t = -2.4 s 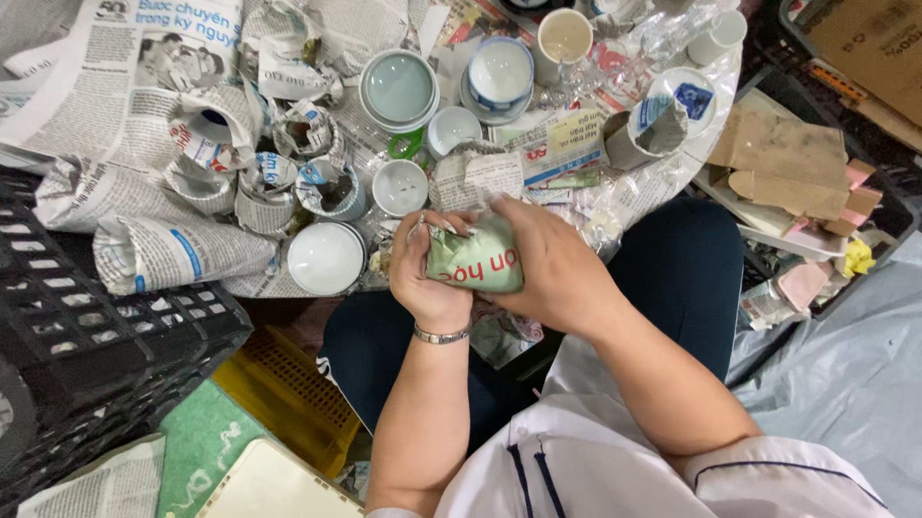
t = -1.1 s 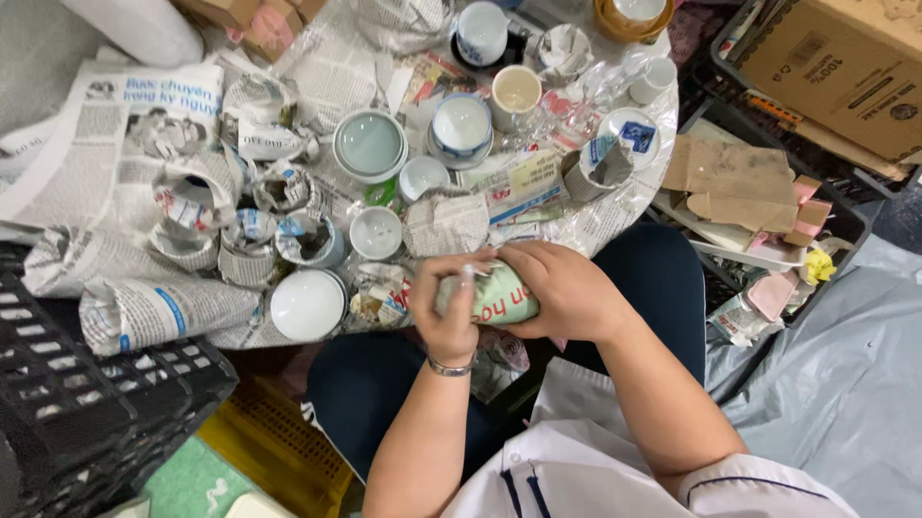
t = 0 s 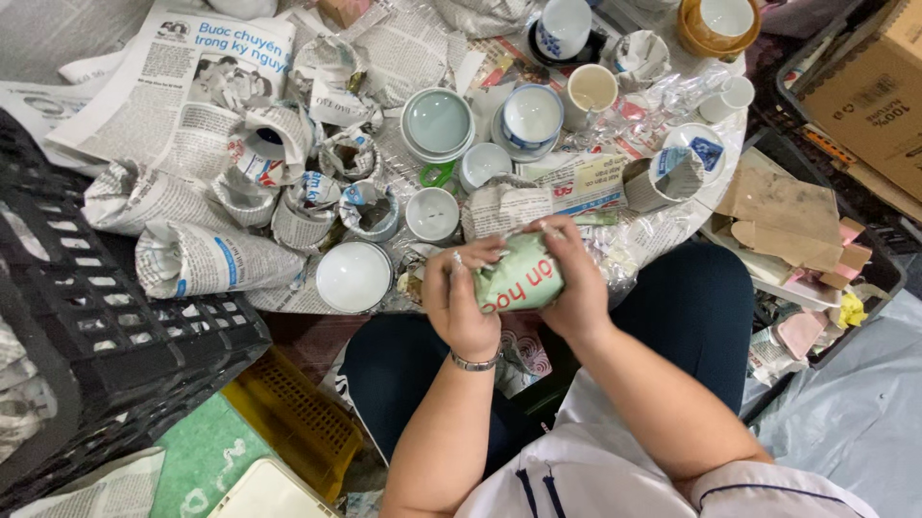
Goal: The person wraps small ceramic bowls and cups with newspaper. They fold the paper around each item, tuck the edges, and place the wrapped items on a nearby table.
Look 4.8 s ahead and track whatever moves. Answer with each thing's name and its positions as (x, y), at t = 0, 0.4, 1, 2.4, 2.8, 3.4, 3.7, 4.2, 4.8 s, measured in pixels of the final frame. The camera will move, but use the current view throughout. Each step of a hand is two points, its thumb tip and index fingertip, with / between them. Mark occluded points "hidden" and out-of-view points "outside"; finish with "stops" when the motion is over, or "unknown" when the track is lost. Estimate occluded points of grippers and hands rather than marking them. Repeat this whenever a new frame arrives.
cup wrapped in green newspaper with red lettering: (517, 273) (539, 124) (521, 73) (521, 24) (523, 27) (525, 31) (525, 24) (513, 19) (523, 26)
left hand: (457, 262)/(475, 259) (415, 245)/(399, 186) (477, 190)/(446, 151) (459, 195)/(446, 159) (492, 188)/(467, 146) (505, 182)/(494, 146) (505, 177)/(495, 142) (504, 176)/(498, 145) (504, 187)/(499, 155)
right hand: (555, 237)/(541, 228) (549, 68)/(548, 58) (525, 9)/outside (505, 14)/outside unknown

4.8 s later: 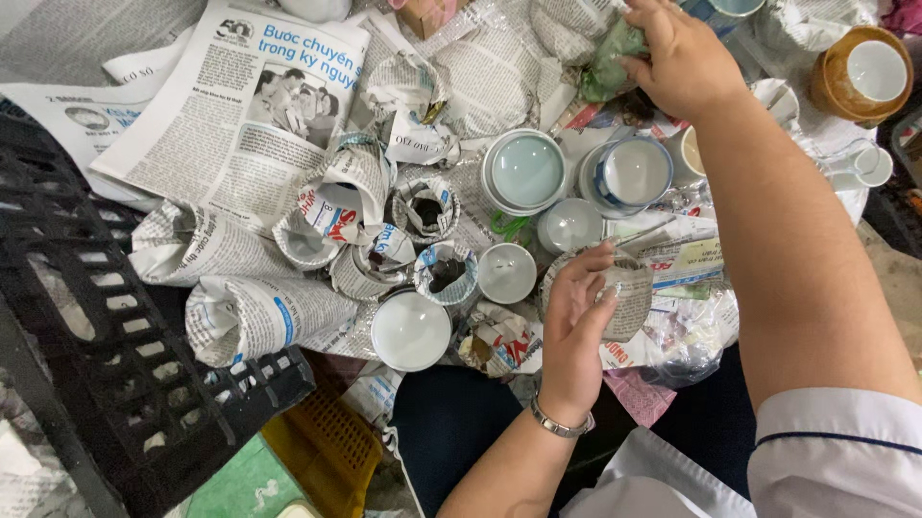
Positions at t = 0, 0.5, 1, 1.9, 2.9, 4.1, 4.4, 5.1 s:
newspaper sheet with colour photos and blue headlines: (684, 262) (684, 262) (684, 262) (695, 274) (649, 309) (678, 330) (703, 354) (703, 323)
left hand: (611, 301)/(609, 260) (595, 295)/(602, 262) (575, 297)/(583, 272) (681, 363)/(690, 348) (709, 398)/(657, 319) (693, 406)/(696, 393) (699, 422)/(710, 375) (630, 338)/(570, 283)
right hand: (623, 64)/(640, 24) (582, 127)/(588, 71) (691, 213)/(701, 173) (715, 288)/(722, 257) (730, 403)/(728, 359) (701, 368)/(731, 338) (754, 369)/(749, 364) (866, 365)/(859, 341)

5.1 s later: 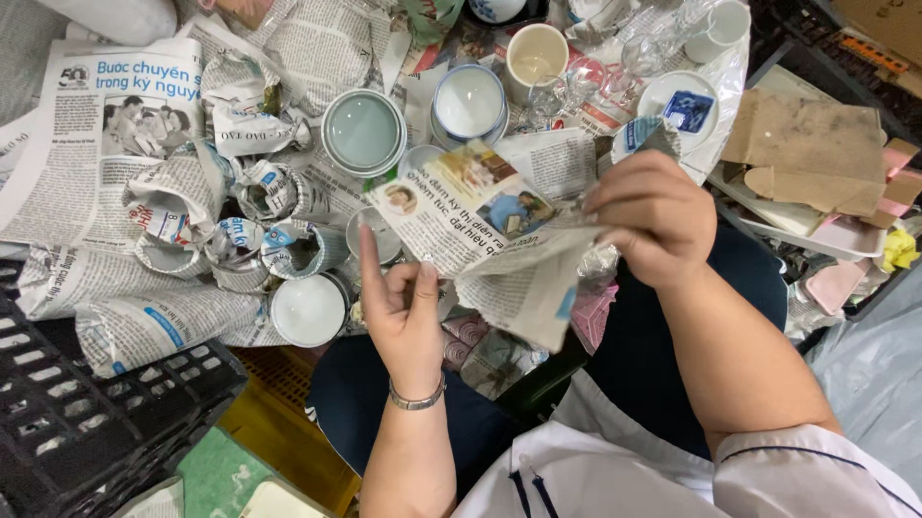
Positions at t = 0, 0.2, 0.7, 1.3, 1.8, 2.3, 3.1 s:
newspaper sheet with colour photos and blue headlines: (490, 237) (496, 223) (508, 217) (570, 223) (661, 372) (717, 343) (726, 349)
left hand: (432, 268)/(362, 231) (439, 271)/(384, 228) (485, 274)/(379, 235) (439, 303)/(428, 293) (516, 320)/(515, 298) (685, 430)/(715, 374) (668, 438)/(693, 389)
right hand: (597, 237)/(602, 216) (606, 195)/(606, 193) (649, 202)/(659, 193) (806, 106)/(811, 114) (846, 261)/(858, 255) (918, 316)/outside (676, 337)/(719, 278)

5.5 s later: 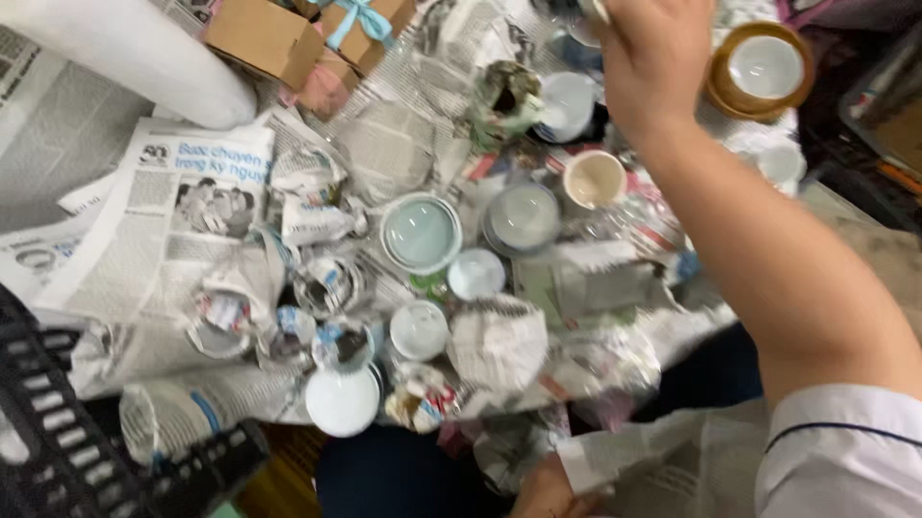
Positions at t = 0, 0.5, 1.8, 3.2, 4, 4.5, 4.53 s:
newspaper sheet with colour photos and blue headlines: (670, 460) (719, 515) (784, 505) (680, 471) (678, 467) (688, 454) (691, 454)
cream ceramic mug with blue pattern: (579, 11) outside outside outside outside stops
left hand: (604, 471)/(601, 457) (571, 454)/(559, 456) outside outside outside outside outside
right hand: (630, 76)/(626, 61) outside outside outside outside outside outside

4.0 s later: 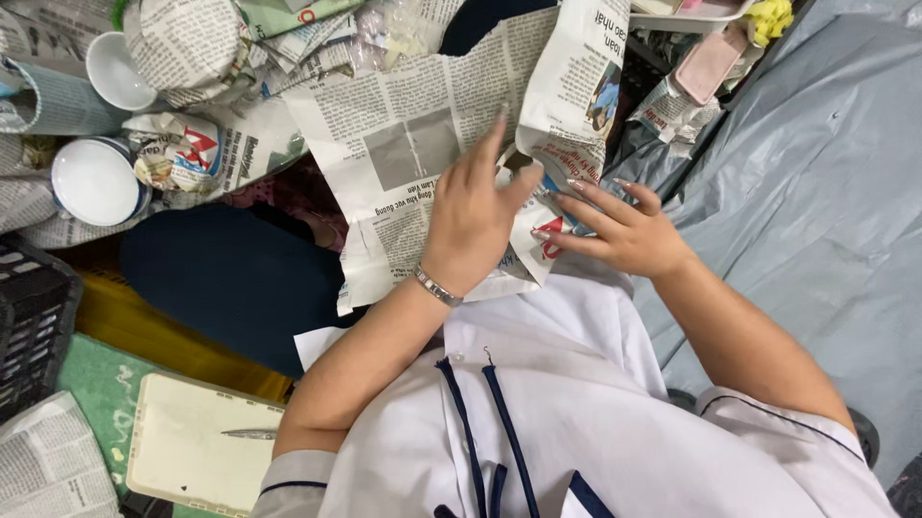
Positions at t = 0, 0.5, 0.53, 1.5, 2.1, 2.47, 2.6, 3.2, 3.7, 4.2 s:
newspaper sheet with colour photos and blue headlines: (468, 151) (470, 130) (473, 129) (476, 146) (478, 144) (472, 148) (467, 140) (461, 120) (498, 127) (483, 148)
cream ceramic mug with blue pattern: (527, 187) (521, 188) (521, 187) (522, 194) (508, 199) (523, 204) (525, 204) (512, 175) (524, 187) (535, 190)
left hand: (526, 194)/(535, 161) (534, 219)/(527, 174) (536, 224)/(527, 175) (527, 253)/(516, 217) (482, 199)/(472, 196) (546, 253)/(514, 198) (538, 238)/(533, 200) (517, 219)/(528, 174) (518, 221)/(534, 186) (524, 223)/(537, 190)
right hand: (570, 235)/(548, 232) (553, 234)/(540, 218) (553, 234)/(542, 217) (540, 234)/(545, 214) (538, 246)/(538, 228) (545, 236)/(543, 222) (546, 233)/(543, 217) (564, 214)/(572, 186) (595, 124)/(588, 102) (583, 216)/(570, 178)

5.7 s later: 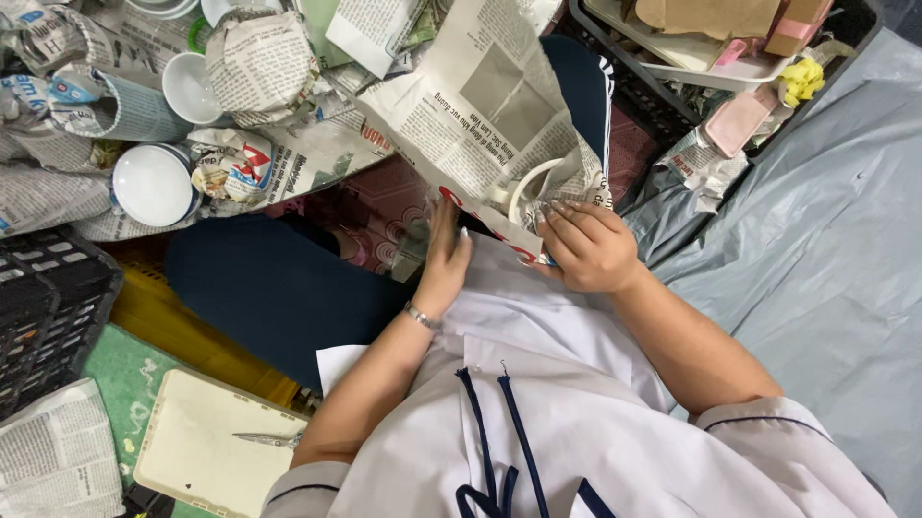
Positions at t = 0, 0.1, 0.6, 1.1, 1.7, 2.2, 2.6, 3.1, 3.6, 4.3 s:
newspaper sheet with colour photos and blue headlines: (490, 137) (491, 134) (522, 146) (574, 182) (560, 171) (551, 166) (548, 171) (581, 218) (564, 227) (555, 225)
left hand: (468, 232)/(450, 196) (475, 223)/(468, 193) (498, 214)/(508, 208) (542, 244)/(555, 220) (545, 240)/(538, 213) (523, 170)/(497, 113) (534, 156)/(521, 105) (544, 234)/(588, 207) (545, 245)/(562, 231) (559, 247)/(545, 180)
right hand: (533, 253)/(543, 220) (533, 254)/(544, 222) (534, 266)/(545, 228) (543, 253)/(554, 189) (557, 287)/(585, 267) (545, 262)/(538, 232) (555, 266)/(544, 249) (554, 264)/(546, 236) (567, 273)/(583, 268) (540, 295)/(526, 248)

